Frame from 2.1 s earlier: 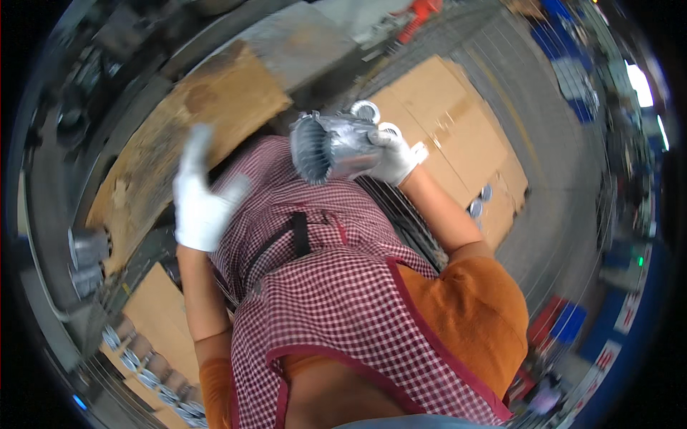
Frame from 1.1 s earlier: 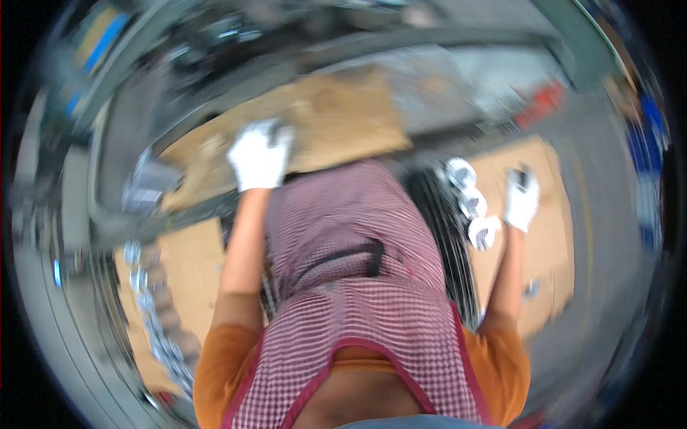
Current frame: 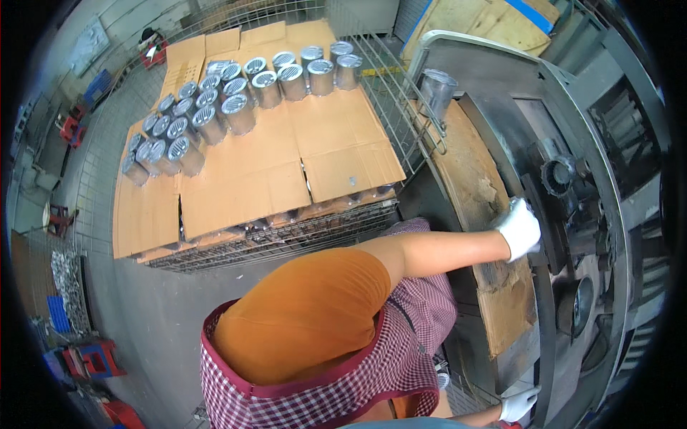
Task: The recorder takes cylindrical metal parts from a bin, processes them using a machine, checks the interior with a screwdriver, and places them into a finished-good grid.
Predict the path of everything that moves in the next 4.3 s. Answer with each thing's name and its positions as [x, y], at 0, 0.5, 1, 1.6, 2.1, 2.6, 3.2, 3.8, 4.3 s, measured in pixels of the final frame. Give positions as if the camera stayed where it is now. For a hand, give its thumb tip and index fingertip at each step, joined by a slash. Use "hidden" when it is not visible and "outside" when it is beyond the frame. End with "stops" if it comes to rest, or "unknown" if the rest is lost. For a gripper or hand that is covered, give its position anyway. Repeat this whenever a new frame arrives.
cylindrical metal housing: [238, 114] [238, 114] [238, 114] [238, 114] [238, 114] [324, 133] [511, 124] [486, 144] [499, 142]
cylindrical metal housing: [209, 124] [209, 124] [207, 122] [218, 145] [246, 139] [291, 136] [464, 106] [458, 123] [465, 120]
left hand: [529, 247]/[520, 231] [342, 122]/[324, 101] [232, 104]/[218, 107] [244, 157]/[241, 146] [256, 114]/[254, 101] [308, 117]/[312, 114] [481, 83]/[489, 82] [468, 124]/[483, 114] [494, 169]/[504, 160]
right hand: [541, 386]/[537, 393] [520, 388]/[521, 396] [516, 387]/[513, 403] [518, 388]/[513, 404] [516, 392]/[512, 403] [515, 390]/[508, 404] [516, 387]/[508, 399] [520, 389]/[516, 396] [532, 391]/[528, 395]

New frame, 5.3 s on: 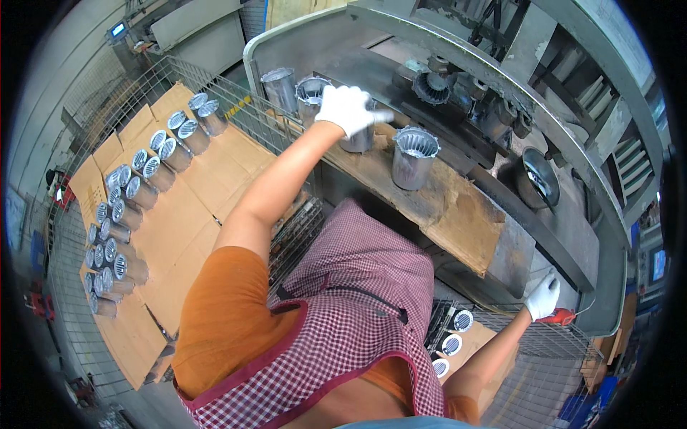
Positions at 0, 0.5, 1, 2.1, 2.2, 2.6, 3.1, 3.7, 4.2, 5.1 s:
cylindrical metal housing: [413, 158] [413, 158] [413, 158] [407, 152] [390, 140] [378, 133] stops
cylindrical metal housing: [357, 127] [350, 111] stops
cylindrical metal housing: [493, 118] [493, 118] [493, 118] [493, 118] [493, 118] [493, 118] [493, 118] [497, 129] [449, 185] [448, 187]
cylindrical metal housing: [433, 85] [433, 85] [433, 85] [433, 85] [433, 85] [433, 85] [433, 85] [433, 85] [408, 67] [474, 98]
left hand: [384, 106]/[361, 99] [336, 88]/[328, 77] [315, 97]/[320, 84] [406, 168]/[406, 149] [395, 156]/[394, 140] [425, 179]/[428, 160] [425, 201]/[423, 186] [461, 125]/[447, 111] [431, 77]/[418, 76] [429, 93]/[407, 91]
right hand: [552, 270]/[554, 279] [551, 270]/[551, 279] [551, 271]/[552, 280] [552, 272]/[549, 281] [551, 272]/[548, 281] [551, 274]/[557, 278] [491, 200]/[493, 197] [503, 117]/[510, 113] [458, 183]/[471, 172] [462, 120]/[471, 126]

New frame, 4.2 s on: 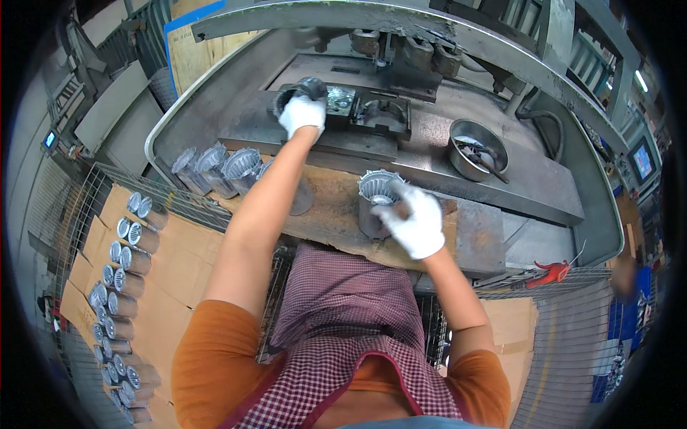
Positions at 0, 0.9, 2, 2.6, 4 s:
cylindrical metal housing: [294, 191] [294, 191] [296, 98] [311, 121] [311, 121]
cylindrical metal housing: [379, 204] [380, 204] [380, 204] [379, 203] [410, 217]
cylindrical metal housing: [298, 99] [375, 97] [393, 125] stops
red air blow gun: [552, 273] [552, 273] [552, 273] [556, 272] [434, 269]
left hand: [325, 98]/[313, 102] [321, 123]/[302, 127] [318, 108]/[305, 100] [383, 208]/[353, 167] [417, 239]/[421, 222]
right hand: [383, 204]/[393, 186] [372, 127]/[386, 127] [530, 240]/[533, 242] [553, 259]/[569, 271] [422, 275]/[438, 269]

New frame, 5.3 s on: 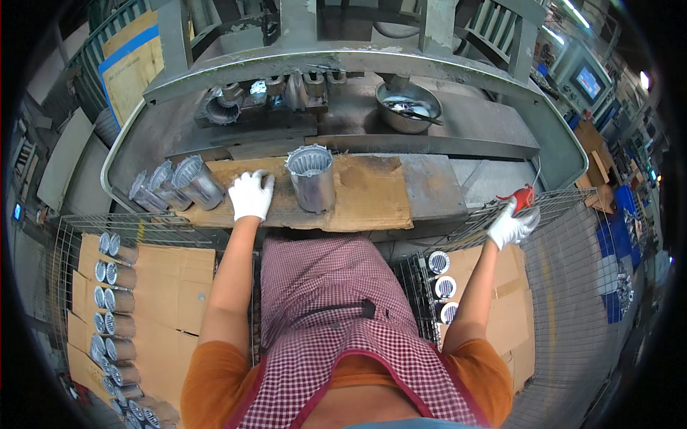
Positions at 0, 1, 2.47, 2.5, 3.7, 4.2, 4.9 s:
cylindrical metal housing: [311, 178] [311, 178] [317, 178] [320, 183] [463, 328] [455, 331] hidden
left hand: [270, 178]/[259, 175] [260, 176]/[256, 170] [325, 204]/[305, 189] [328, 213]/[309, 195] [309, 186]/[297, 172] [313, 188]/[301, 180] [210, 166]/[203, 166]
right hand: [512, 194]/[535, 199] [426, 116]/[432, 114] [429, 123]/[443, 114] [432, 129]/[447, 117] [453, 330]/[471, 325] [494, 265]/[500, 264] [484, 169]/[491, 173]

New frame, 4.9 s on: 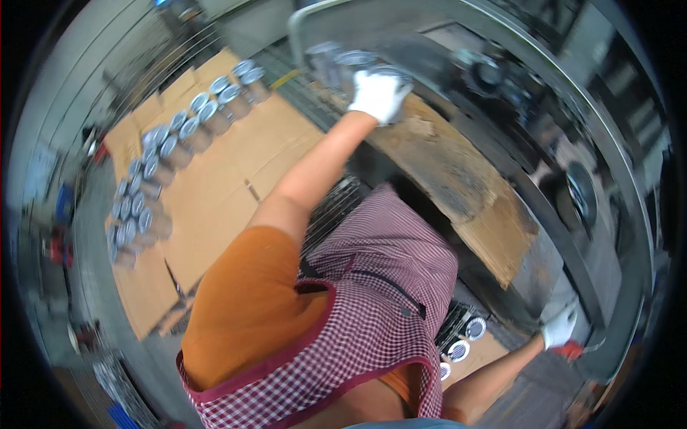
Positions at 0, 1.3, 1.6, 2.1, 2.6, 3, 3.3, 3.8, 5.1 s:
cylindrical metal housing: [389, 91] [424, 118] stops
cylindrical metal housing: [156, 223] [149, 221] [159, 206] [216, 174] [249, 154] [348, 71] [378, 89] [384, 92] [384, 92]
left hand: [410, 90]/[402, 84] [150, 212]/[145, 221] [172, 199]/[166, 201] [258, 169]/[252, 168] [251, 142]/[242, 147] [346, 72]/[333, 69] [387, 94]/[377, 85] [404, 105]/[397, 96] [475, 169]/[481, 149]

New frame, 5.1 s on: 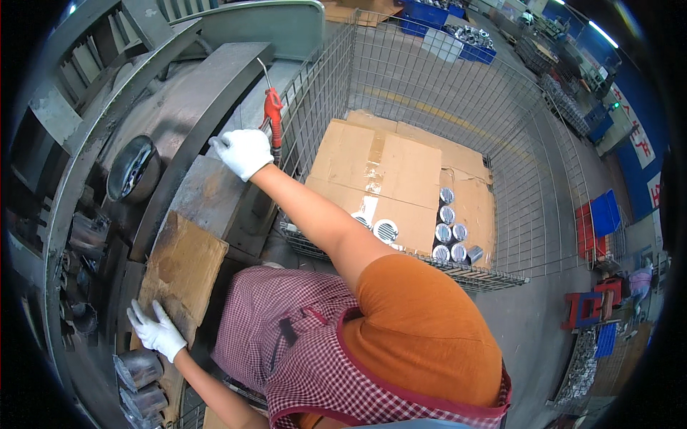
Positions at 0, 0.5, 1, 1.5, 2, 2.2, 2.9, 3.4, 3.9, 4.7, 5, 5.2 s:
cylindrical metal housing: [88, 233] [88, 233] [88, 233] [88, 233] [88, 233] [88, 233] [88, 233] [88, 233] [88, 233] [86, 230] [104, 244] [141, 281]
left hand: [151, 304]/[134, 302] [149, 304]/[130, 302] [151, 303]/[130, 300] [149, 305]/[131, 304] [159, 305]/[152, 307] [154, 304]/[139, 303] [160, 300]/[137, 300] [165, 299]/[163, 300] [166, 299]/[157, 297] [167, 298]/[160, 296] [129, 299]/[123, 299] [83, 294]/[85, 309]
right hand: [213, 141]/[229, 148] [213, 142]/[228, 148] [213, 141]/[229, 149] [213, 141]/[229, 149] [213, 141]/[230, 149] [212, 142]/[229, 150] [233, 130]/[246, 129] [229, 130]/[245, 131] [230, 129]/[249, 133] [79, 230]/[81, 218] [88, 247]/[88, 235] [122, 289]/[121, 279]

